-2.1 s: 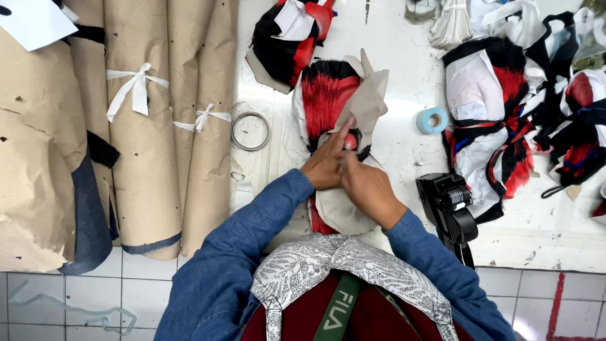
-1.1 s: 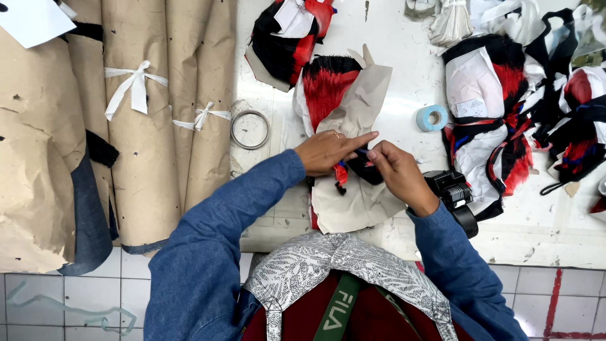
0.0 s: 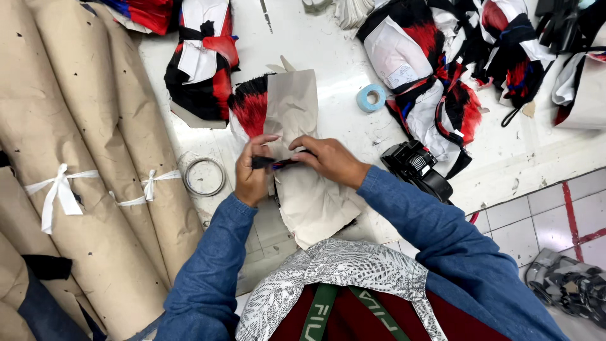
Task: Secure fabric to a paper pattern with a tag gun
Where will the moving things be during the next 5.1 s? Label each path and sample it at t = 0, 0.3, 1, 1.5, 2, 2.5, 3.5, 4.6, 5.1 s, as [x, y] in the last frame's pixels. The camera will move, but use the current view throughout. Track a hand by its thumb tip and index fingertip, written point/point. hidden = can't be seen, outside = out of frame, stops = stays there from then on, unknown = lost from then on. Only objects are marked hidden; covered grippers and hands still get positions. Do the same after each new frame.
fabric bundle with brown paper: [294, 156] [294, 156] [305, 150] [282, 161] [284, 162] [299, 168] [280, 165] outside [588, 63]
black and red fabric tie strip: [279, 163] [288, 159] [326, 162] [312, 161] [310, 158] [297, 189] [291, 184] hidden hidden
white paper pattern: [402, 68] [402, 68] [402, 68] [402, 68] [402, 68] [402, 68] [402, 68] [405, 77] [402, 82]
left hand: [259, 147]/[273, 136] [254, 155]/[259, 149] [335, 150]/[336, 127] [295, 166]/[283, 140] [309, 185]/[297, 149] [298, 197]/[289, 151] [296, 189]/[280, 159] [417, 101]/[395, 68] [428, 83]/[381, 61]
right hand: [294, 156]/[292, 148] [308, 149]/[309, 150] [292, 166]/[301, 169] [297, 160]/[302, 178] [288, 202]/[299, 196] [306, 194]/[318, 200] [295, 185]/[302, 157] outside [486, 122]/[470, 118]

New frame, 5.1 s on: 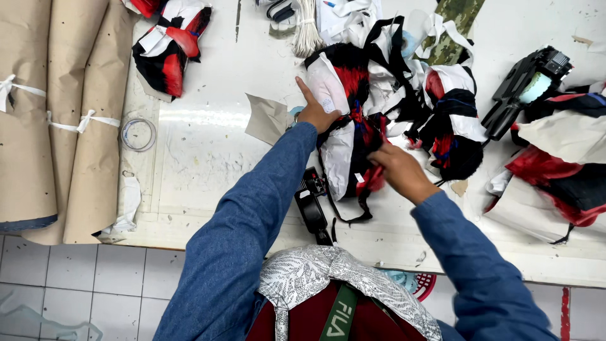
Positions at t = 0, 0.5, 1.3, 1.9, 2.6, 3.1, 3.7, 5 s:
stack of cherry-print black fabric: [350, 116] [363, 120] [287, 135] [206, 150] [235, 150] [235, 150] [219, 151] [248, 150]
white paper pattern: [331, 109] [344, 110] [261, 130] [169, 151] [209, 154] [207, 147] [186, 154] [210, 153]
black, red and blue fabric tie strip: [355, 117] [368, 119] [294, 136] [225, 152] [235, 161] [257, 120] [229, 155] [271, 142]
black tag gun: [312, 201] [312, 201] [408, 145] [411, 149] stops
brown paper scrap: [268, 118] [268, 118] [315, 106] [344, 99] [349, 101] stops
left hand: [338, 113]/[298, 79] [355, 108]/[302, 88] unknown
right hand: [383, 167]/[370, 158] [342, 241]/[346, 227] [396, 180]/[415, 173] [338, 128]/[330, 111] [229, 171]/[223, 158] [222, 128]/[229, 140] [230, 158]/[217, 139] [266, 139]/[272, 145]

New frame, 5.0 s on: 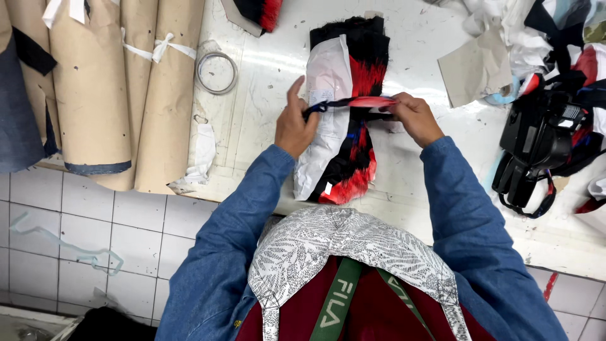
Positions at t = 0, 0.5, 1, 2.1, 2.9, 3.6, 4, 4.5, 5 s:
stack of cherry-print black fabric: [352, 112] [352, 112] [351, 115] [346, 113] [347, 115] [324, 138] [321, 134] [320, 79] [340, 100]
white paper pattern: [324, 114] [324, 114] [327, 101] [322, 92] [318, 104] [340, 106] [356, 107] [352, 88] [336, 128]
black, red and blue fabric tie strip: [355, 102] [277, 102] stops
left hand: [312, 111]/[299, 78] [313, 149]/[286, 112] [344, 159]/[313, 120] [331, 155]/[314, 110] [344, 173]/[312, 126] [298, 117]/[322, 109] [298, 105]/[314, 95] [302, 114]/[255, 72] [302, 162]/[260, 129]
right hand: [390, 106]/[393, 113] [374, 160]/[382, 144] [344, 175]/[340, 164] [361, 150]/[367, 145] [313, 136]/[328, 132] [358, 110]/[346, 104] [379, 107]/[364, 97] [380, 103]/[378, 91] [367, 156]/[379, 151]

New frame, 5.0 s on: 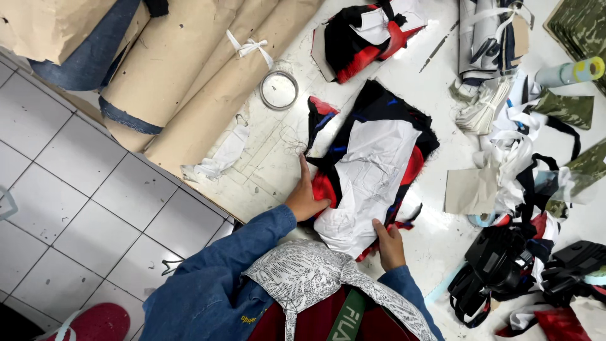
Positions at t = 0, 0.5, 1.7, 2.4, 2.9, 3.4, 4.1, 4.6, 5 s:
stack of cherry-print black fabric: [371, 161] [352, 166] [386, 189] [394, 185] stops
white paper pattern: [367, 185] [361, 178] [360, 216] [371, 179] [371, 179] [368, 182] [359, 174] [401, 158] [400, 160]
left hand: [328, 201]/[301, 154] [314, 221]/[290, 169] [372, 130]/[402, 97] [349, 132]/[345, 124] [309, 127]/[297, 94] [366, 181]/[371, 145] [354, 150]/[324, 111] [393, 143]/[404, 108] [368, 218]/[383, 192]
right hand: [375, 218]/[381, 217] [381, 139]/[400, 101] [394, 246]/[394, 246] [392, 262]/[401, 257] [435, 218]/[451, 209] [404, 152]/[413, 146] [395, 173]/[400, 171] [451, 155]/[449, 148] [476, 151]/[481, 158]

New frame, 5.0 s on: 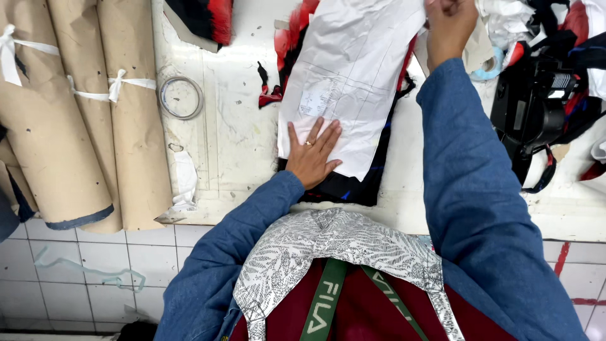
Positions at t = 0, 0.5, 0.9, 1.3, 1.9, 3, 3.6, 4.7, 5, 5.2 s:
stack of cherry-print black fabric: [346, 104] [346, 104] [346, 104] [336, 118] [324, 114] [332, 112] [328, 121] [325, 109] [323, 104] [320, 105]
white paper pattern: [348, 76] [342, 92] [342, 92] [348, 95] [348, 103] [400, 51] stops
left hand: [344, 161]/[342, 127] [343, 161]/[341, 130] [317, 199]/[340, 172] [323, 194]/[326, 156] [322, 199]/[305, 132] [321, 202]/[341, 171] [318, 217]/[297, 167] [298, 176]/[285, 156] [291, 170]/[277, 149] [272, 165]/[275, 160]
right hand: [418, 5]/[426, 12] [400, 139]/[407, 124] [361, 193]/[378, 185] [362, 194]/[373, 192] [362, 181]/[376, 166] [360, 187]/[372, 188] [332, 191]/[338, 188] [342, 195]/[335, 185] [318, 185]/[306, 162] [309, 189]/[302, 162]

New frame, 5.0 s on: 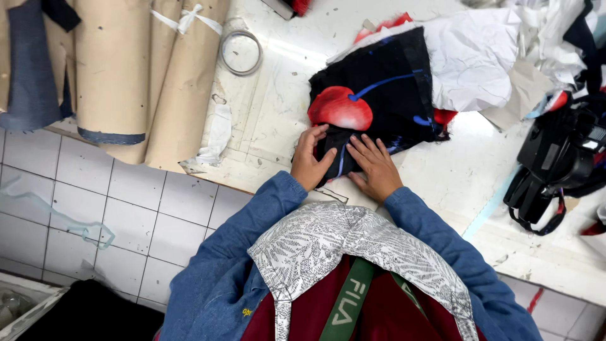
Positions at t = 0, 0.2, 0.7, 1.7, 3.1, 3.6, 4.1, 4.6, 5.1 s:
thin tape roll: [241, 52] [241, 52] [241, 52] [244, 54] [248, 123] [253, 120] stops
small piece of white tape: hidden hidden hidden hidden hidden [347, 167] [369, 186] [410, 194] [416, 199]
left hand: [332, 150]/[326, 124] [320, 137]/[322, 134] [209, 131]/[250, 130] [239, 79]/[237, 53] [244, 140]/[249, 113] [326, 168]/[342, 158] [359, 194]/[369, 190] [383, 208]/[416, 196] [377, 201]/[422, 201]
right hand: [349, 173]/[346, 147] [341, 174]/[342, 146] [265, 142]/[257, 117] [268, 80]/[275, 87] [275, 169]/[276, 169] [353, 166]/[349, 170] [371, 189]/[384, 187] [408, 194]/[408, 193] [415, 202]/[414, 197]

